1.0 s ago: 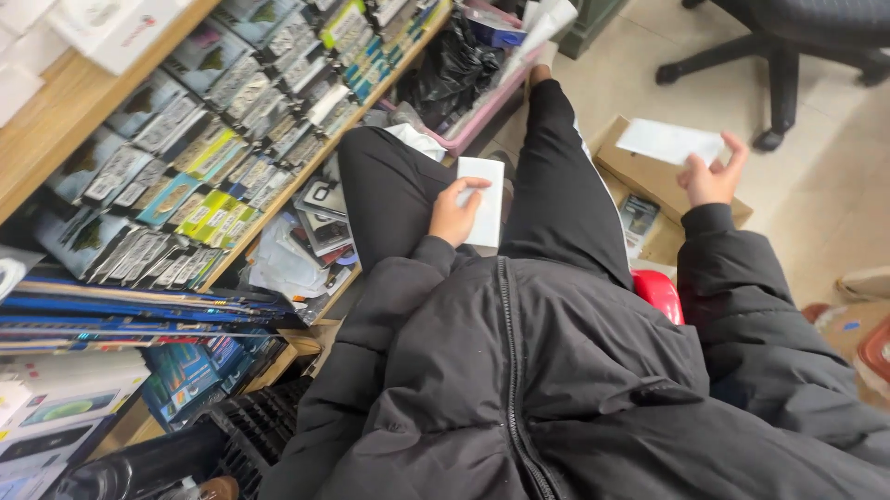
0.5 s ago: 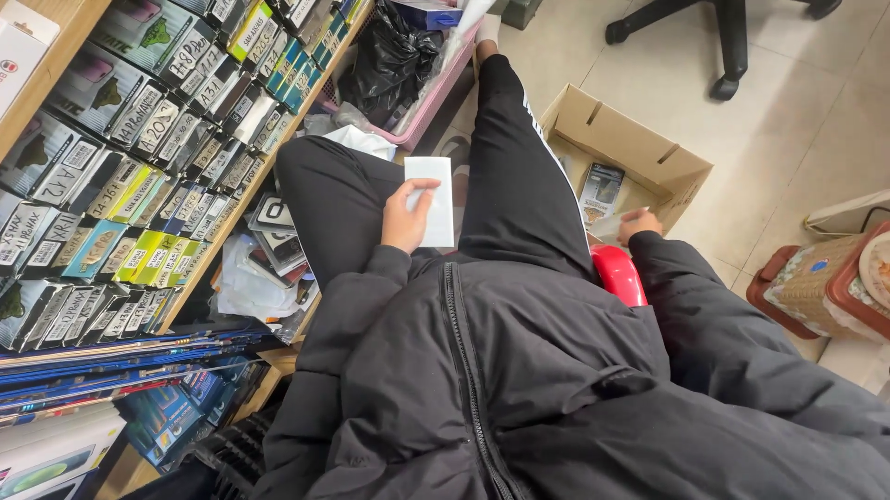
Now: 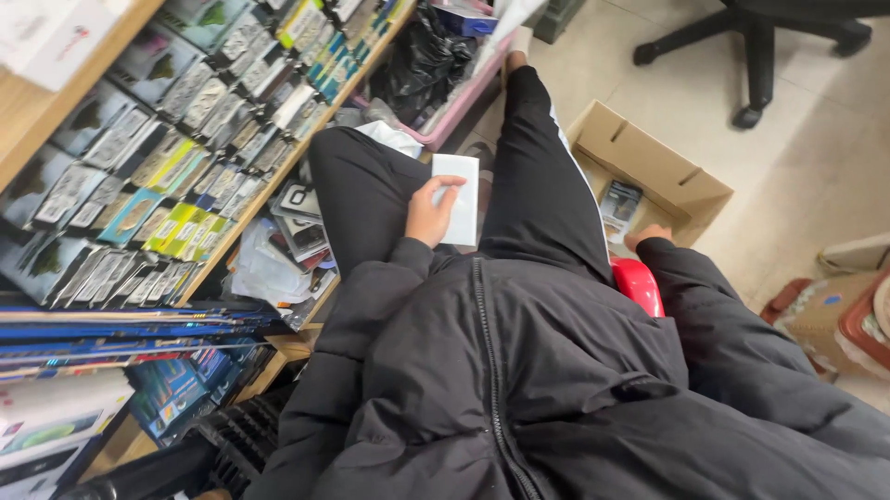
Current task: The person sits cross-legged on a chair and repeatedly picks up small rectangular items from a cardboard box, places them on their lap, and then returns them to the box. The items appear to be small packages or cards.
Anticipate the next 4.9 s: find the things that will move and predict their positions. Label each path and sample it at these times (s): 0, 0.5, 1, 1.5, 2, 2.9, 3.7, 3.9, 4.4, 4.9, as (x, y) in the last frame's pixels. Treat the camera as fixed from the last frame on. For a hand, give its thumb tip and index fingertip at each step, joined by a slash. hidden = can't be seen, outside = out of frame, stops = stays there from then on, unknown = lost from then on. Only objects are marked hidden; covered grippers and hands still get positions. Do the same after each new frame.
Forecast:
white paper sleeve: (455, 200) (460, 192) (471, 193) (473, 192) (472, 189) (462, 197) stops
black screen protector card with gold logo: hidden hidden hidden hidden (496, 127) (484, 156) (475, 150) (472, 141) (479, 153) (470, 146)
left hand: (452, 188)/(464, 180) (457, 181)/(462, 164) (465, 184)/(464, 159) (469, 180)/(460, 170) (467, 175)/(462, 176) (456, 172)/(461, 187) (456, 168)/(461, 178) (452, 169)/(456, 173) (458, 169)/(463, 177) (448, 170)/(455, 177)
right hand: (625, 234)/(643, 233) (488, 124)/(486, 122) (490, 136)/(484, 148) (486, 138)/(486, 143) (497, 122)/(499, 131) (498, 127)/(509, 95) (480, 127)/(484, 95) (461, 160)/(456, 128) (478, 131)/(485, 94) (463, 158)/(447, 145)

